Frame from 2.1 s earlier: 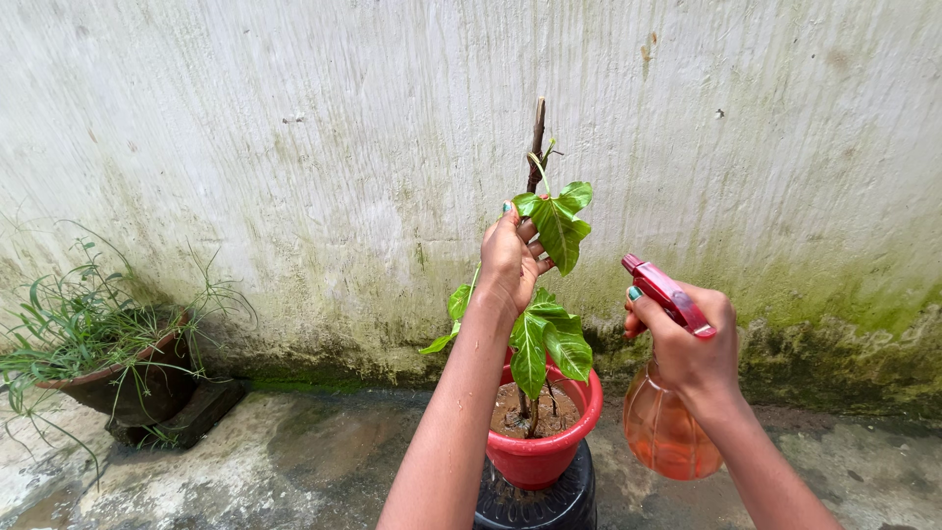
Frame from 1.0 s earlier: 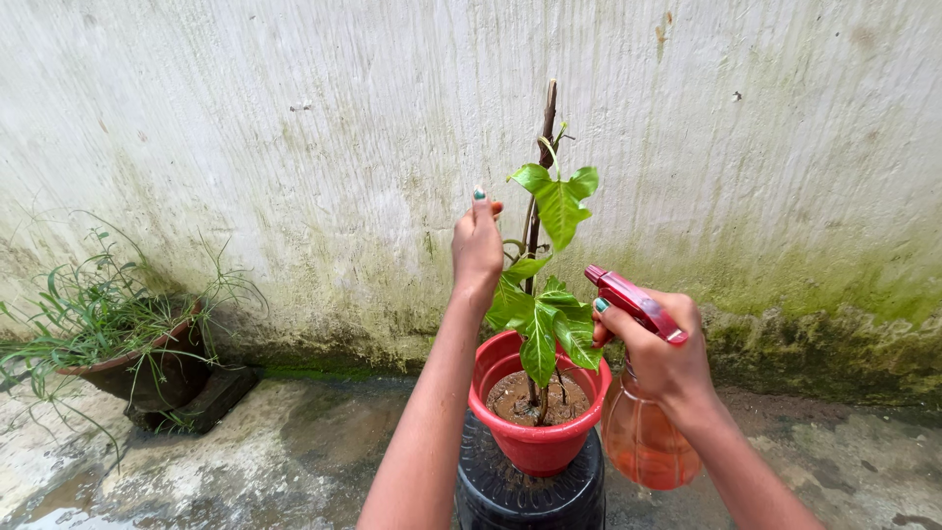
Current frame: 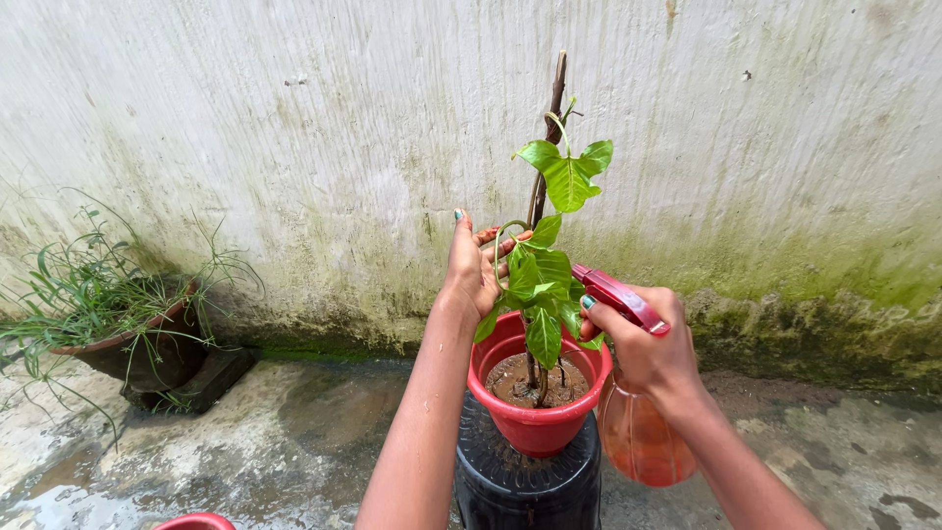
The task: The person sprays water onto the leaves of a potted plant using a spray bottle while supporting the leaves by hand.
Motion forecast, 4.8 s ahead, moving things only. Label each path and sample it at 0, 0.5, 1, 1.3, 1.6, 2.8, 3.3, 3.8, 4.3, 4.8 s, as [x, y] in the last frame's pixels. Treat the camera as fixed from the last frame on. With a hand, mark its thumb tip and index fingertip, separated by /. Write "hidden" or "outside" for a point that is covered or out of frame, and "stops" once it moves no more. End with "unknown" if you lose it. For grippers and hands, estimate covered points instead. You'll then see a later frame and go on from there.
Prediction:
orange spray bottle with red trigger head: [645, 417] [647, 421] [645, 427] [640, 431] [636, 431] [633, 439] [632, 443] [628, 443] [631, 442] [639, 430]
left hand: [459, 216]/[499, 228] [466, 222]/[520, 245] stops
right hand: [594, 309]/[588, 326] [597, 312]/[592, 332] [594, 325]/[590, 339] [595, 325]/[586, 334] [590, 331]/[586, 345] [592, 334]/[586, 349] [588, 338]/[578, 352] [585, 340]/[579, 358] [588, 339]/[582, 357] [605, 322]/[598, 339]

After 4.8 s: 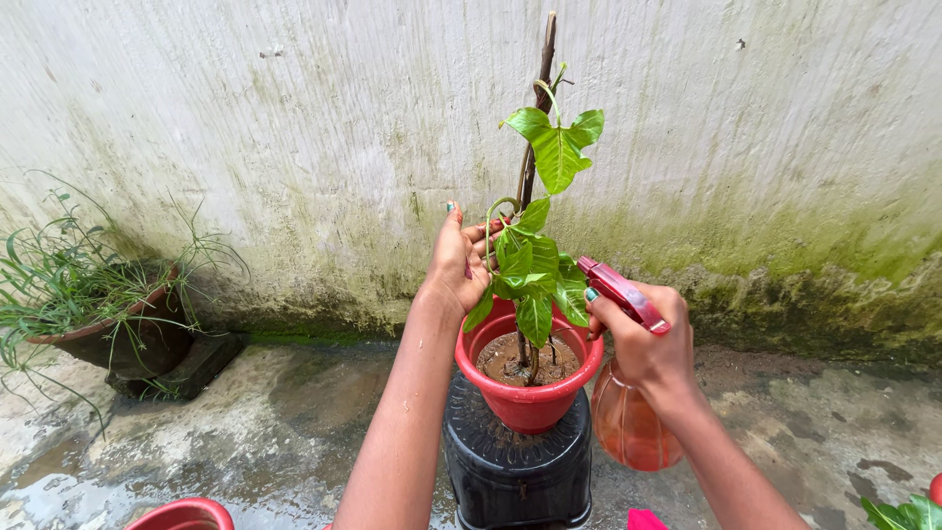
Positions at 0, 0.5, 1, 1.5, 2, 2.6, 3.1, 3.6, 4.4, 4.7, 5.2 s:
orange spray bottle with red trigger head: [634, 406] [642, 397] [637, 410] [637, 422] [642, 428] [638, 436] [631, 445] [636, 440] [631, 454] [639, 449] [646, 445]
right hand: [599, 298]/[593, 316] [613, 291]/[604, 301] [609, 303]/[597, 307] [602, 316]/[591, 322] [612, 321]/[601, 325] [609, 331]/[596, 332] [598, 339]/[586, 344] [609, 336]/[597, 335] [596, 353]/[585, 360] [609, 348]/[596, 348] [625, 342]/[613, 347]

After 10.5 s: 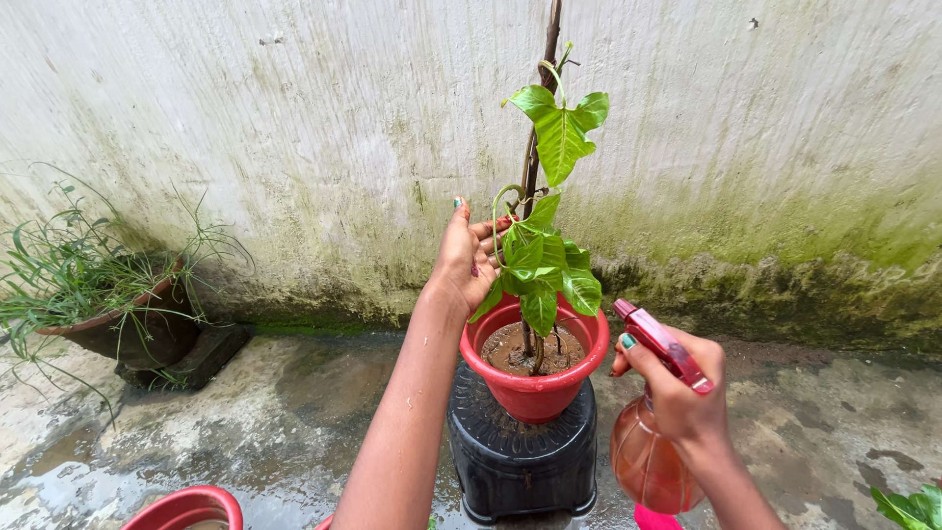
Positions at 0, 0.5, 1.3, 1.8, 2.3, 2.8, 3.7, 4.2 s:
orange spray bottle with red trigger head: [655, 445] [651, 438] [647, 439] [634, 448] [619, 445] [648, 439] [641, 421] [623, 418]
left hand: [458, 203]/[513, 221] [461, 204]/[515, 222] [459, 204]/[513, 222] [460, 203]/[515, 222] [459, 204]/[514, 222] [459, 211]/[513, 227] [484, 276]/[535, 264] [480, 298]/[523, 277]
right hand: [632, 346]/[621, 343] [631, 337]/[620, 335] [628, 340]/[616, 336] [604, 354]/[595, 362] [594, 355]/[587, 360] [646, 344]/[633, 341] [644, 336]/[630, 336] [628, 339]/[616, 337]

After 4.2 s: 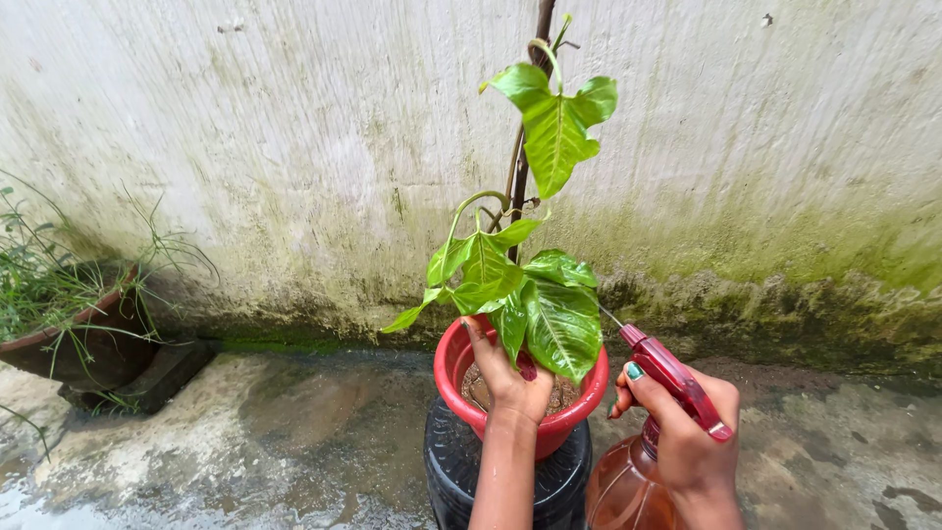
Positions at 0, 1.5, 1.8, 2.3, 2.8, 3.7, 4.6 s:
orange spray bottle with red trigger head: [633, 478] [614, 505] [606, 505] [619, 508] [619, 509] [612, 510] [581, 506]
right hand: [639, 379]/[623, 375] [609, 418]/[596, 419] [597, 422]/[586, 420] [611, 418]/[601, 415] [615, 421]/[604, 415] [606, 421]/[591, 417] [571, 416]/[561, 415]

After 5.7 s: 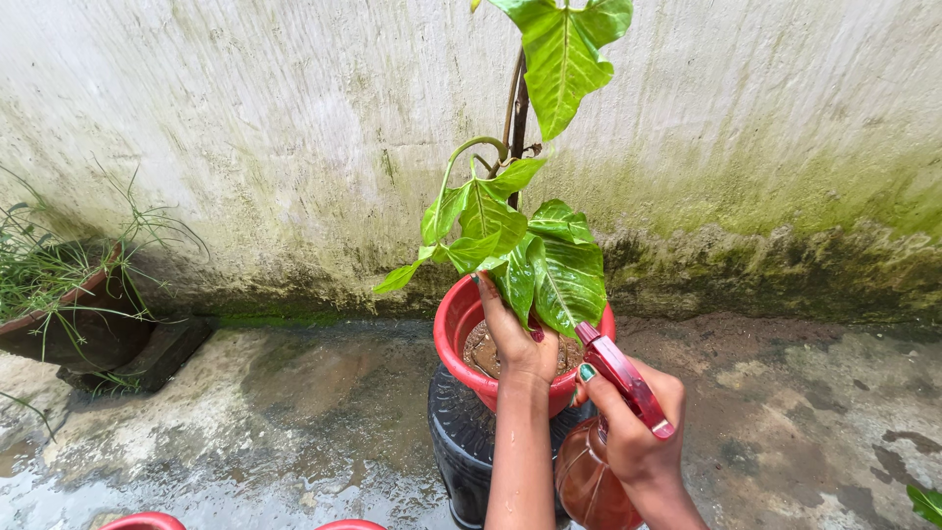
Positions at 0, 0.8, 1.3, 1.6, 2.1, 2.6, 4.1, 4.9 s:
orange spray bottle with red trigger head: [596, 459] [623, 459] [627, 460] [620, 463] [615, 466] [613, 468] [616, 466] [593, 473]
right hand: [594, 379]/[582, 383] [624, 369]/[608, 371] [628, 361]/[615, 356] [629, 364]/[613, 364] [620, 372]/[604, 372] [620, 368]/[601, 366] [627, 372]/[609, 363] [585, 384]/[570, 384]

